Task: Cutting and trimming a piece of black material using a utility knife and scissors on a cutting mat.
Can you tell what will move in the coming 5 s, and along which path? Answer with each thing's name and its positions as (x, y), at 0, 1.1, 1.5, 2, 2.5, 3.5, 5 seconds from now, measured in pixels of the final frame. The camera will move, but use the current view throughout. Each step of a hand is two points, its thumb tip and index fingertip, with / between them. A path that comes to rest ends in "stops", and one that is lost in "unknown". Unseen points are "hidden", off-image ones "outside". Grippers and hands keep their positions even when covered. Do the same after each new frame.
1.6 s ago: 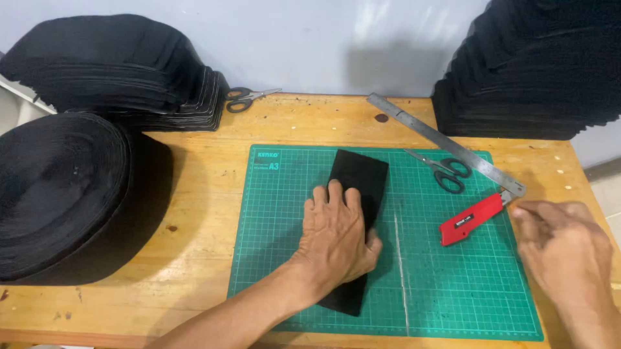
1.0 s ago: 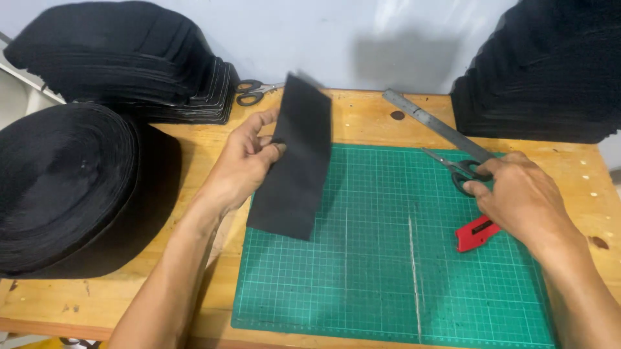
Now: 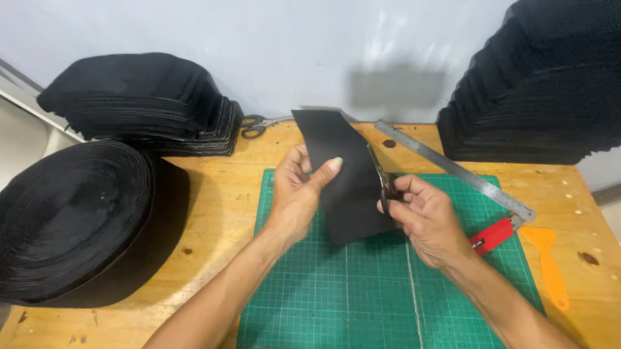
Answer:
black fabric strip: (345, 178) (345, 200) (333, 159) (334, 164) (379, 207) (378, 216) (374, 203)
black-handled scissors: (383, 182) (394, 181) (404, 193) (397, 207) (431, 178) (453, 171) (448, 172)
left hand: (336, 159)/(323, 151) (366, 219)/(365, 216) (353, 162)/(323, 152) (358, 160)/(323, 147) (395, 211)/(389, 202) (391, 224)/(385, 215) (388, 205)/(378, 202)
right hand: (382, 205)/(386, 190) (385, 198)/(391, 187) (403, 213)/(392, 210) (393, 224)/(381, 222) (401, 200)/(431, 173) (423, 189)/(451, 167) (420, 192)/(445, 172)

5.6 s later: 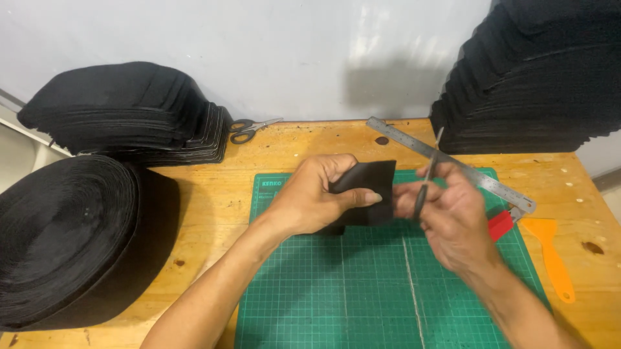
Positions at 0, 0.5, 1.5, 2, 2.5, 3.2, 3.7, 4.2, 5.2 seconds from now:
black fabric strip: (361, 199) (360, 195) (320, 166) (327, 170) (331, 184) (338, 197) (343, 203) (349, 215) (349, 233)
black-handled scissors: (429, 174) (415, 181) (384, 215) (384, 218) (386, 216) (392, 213) (397, 210) (399, 210) (433, 179)
left hand: (373, 198)/(362, 196) (369, 194)/(357, 192) (341, 159)/(289, 160) (346, 163)/(314, 165) (352, 172)/(321, 173) (361, 185)/(346, 180) (365, 191)/(361, 182) (373, 202)/(359, 198) (374, 227)/(365, 215)
right hand: (398, 199)/(422, 170) (393, 202)/(415, 176) (375, 234)/(375, 243) (373, 231)/(374, 239) (378, 235)/(378, 242) (380, 228)/(368, 224) (390, 227)/(388, 232) (389, 212)/(383, 228) (413, 204)/(407, 181)

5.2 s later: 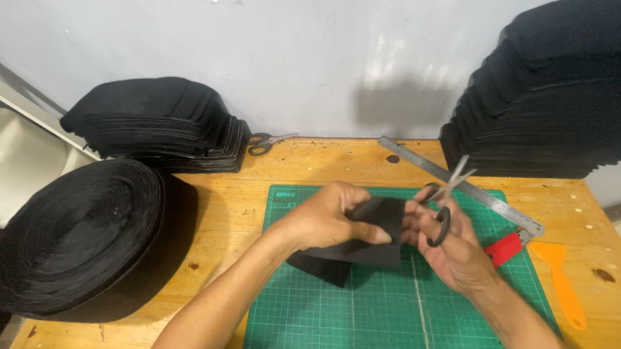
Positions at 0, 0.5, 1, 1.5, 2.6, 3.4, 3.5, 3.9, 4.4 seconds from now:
black fabric strip: (361, 244) (357, 250) (359, 254) (354, 227) (361, 240) (348, 216) (346, 214) (352, 219) (350, 218)
black-handled scissors: (443, 197) (449, 190) (435, 195) (432, 201) (451, 197) (419, 211) (406, 223) (404, 229) (410, 220)
left hand: (386, 240)/(377, 228) (377, 242)/(372, 232) (383, 247)/(377, 237) (377, 215)/(356, 209) (390, 229)/(385, 219) (370, 200)/(366, 191) (370, 197)/(367, 188) (376, 203)/(369, 195) (375, 202)/(375, 190)
right hand: (424, 219)/(418, 197) (426, 209)/(446, 186) (414, 215)/(433, 197) (411, 217)/(414, 209) (419, 219)/(420, 195) (403, 231)/(399, 219) (391, 239)/(393, 235) (389, 239)/(388, 244) (403, 230)/(393, 241)

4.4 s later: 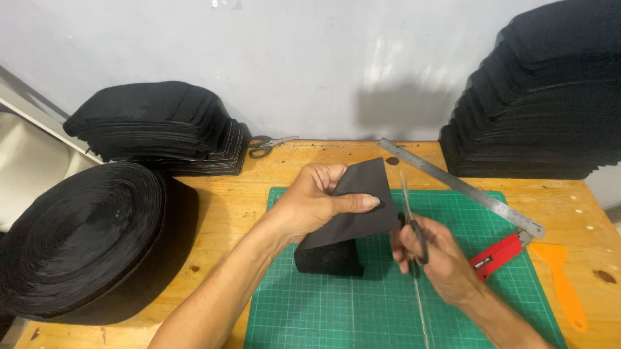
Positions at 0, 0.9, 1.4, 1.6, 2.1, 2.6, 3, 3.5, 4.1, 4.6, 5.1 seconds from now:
black fabric strip: (349, 220) (363, 244) (357, 235) (362, 241) (357, 228) (347, 216) (339, 201) (343, 206) (376, 219) (371, 202) (377, 173)
black-handled scissors: (409, 221) (437, 205) (448, 196) (423, 213) (431, 207) (438, 204) (399, 234) (398, 233) (441, 201) (430, 209) (443, 207)
left hand: (374, 204)/(374, 192) (393, 234)/(371, 224) (389, 223)/(358, 215) (393, 229)/(377, 220) (387, 214)/(347, 206) (372, 199)/(326, 189) (361, 185)/(328, 181) (367, 191)/(325, 185) (381, 215)/(351, 179) (380, 205)/(378, 190) (387, 216)/(381, 187)
right hand: (402, 232)/(393, 242) (410, 225)/(427, 199) (421, 217)/(438, 195) (399, 232)/(417, 209) (408, 230)/(424, 205) (413, 225)/(431, 204) (385, 255)/(388, 258) (386, 250)/(387, 258) (413, 219)/(433, 202) (402, 228)/(423, 209) (409, 223)/(430, 202)

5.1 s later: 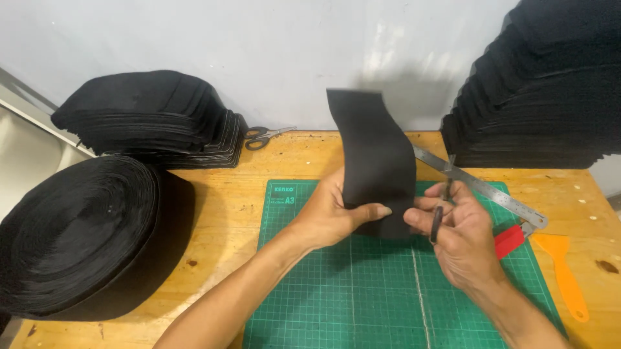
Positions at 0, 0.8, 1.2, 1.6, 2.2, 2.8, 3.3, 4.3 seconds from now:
black fabric strip: (376, 165) (369, 163) (344, 144) (324, 127) (341, 140) (341, 141) (349, 148) (366, 160)
black-handled scissors: (444, 199) (432, 198) (438, 199) (404, 228) (402, 228) (411, 220) (406, 222) (447, 194)
left hand: (388, 209)/(381, 179) (380, 197)/(368, 174) (359, 174)/(349, 151) (346, 159)/(334, 144) (359, 171)/(348, 159) (359, 171)/(346, 161) (367, 178)/(359, 160) (388, 202)/(369, 167)
right hand: (409, 215)/(431, 194) (406, 217)/(425, 200) (411, 215)/(426, 199) (395, 246)/(392, 262) (389, 245)/(390, 258) (398, 239)/(399, 253) (389, 239)/(395, 247) (417, 211)/(414, 201)

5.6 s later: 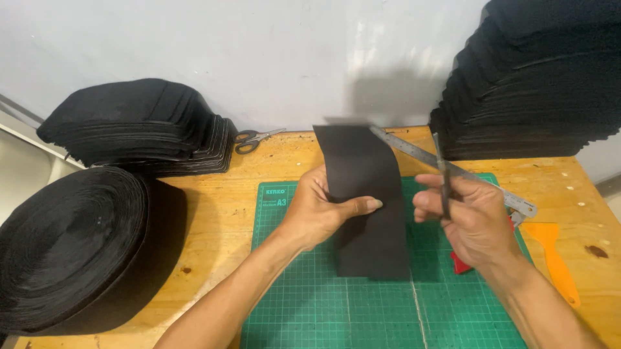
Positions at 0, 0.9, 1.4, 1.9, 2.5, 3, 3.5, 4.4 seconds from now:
black fabric strip: (367, 199) (367, 197) (353, 186) (331, 162) (351, 184) (354, 187) (356, 187) (355, 194)
black-handled scissors: (443, 177) (448, 181) (447, 176) (400, 211) (402, 212) (405, 217) (448, 184) (438, 184)
left hand: (373, 205)/(367, 178) (378, 197)/(367, 190) (364, 183)/(356, 175) (343, 161)/(332, 161) (359, 177)/(354, 168) (363, 180)/(356, 173) (369, 185)/(360, 176) (374, 209)/(368, 175)
right hand: (418, 202)/(424, 179) (416, 202)/(414, 181) (413, 200)/(409, 195) (395, 233)/(395, 239) (387, 232)/(396, 245) (385, 226)/(370, 225) (444, 196)/(407, 195) (411, 205)/(431, 183)

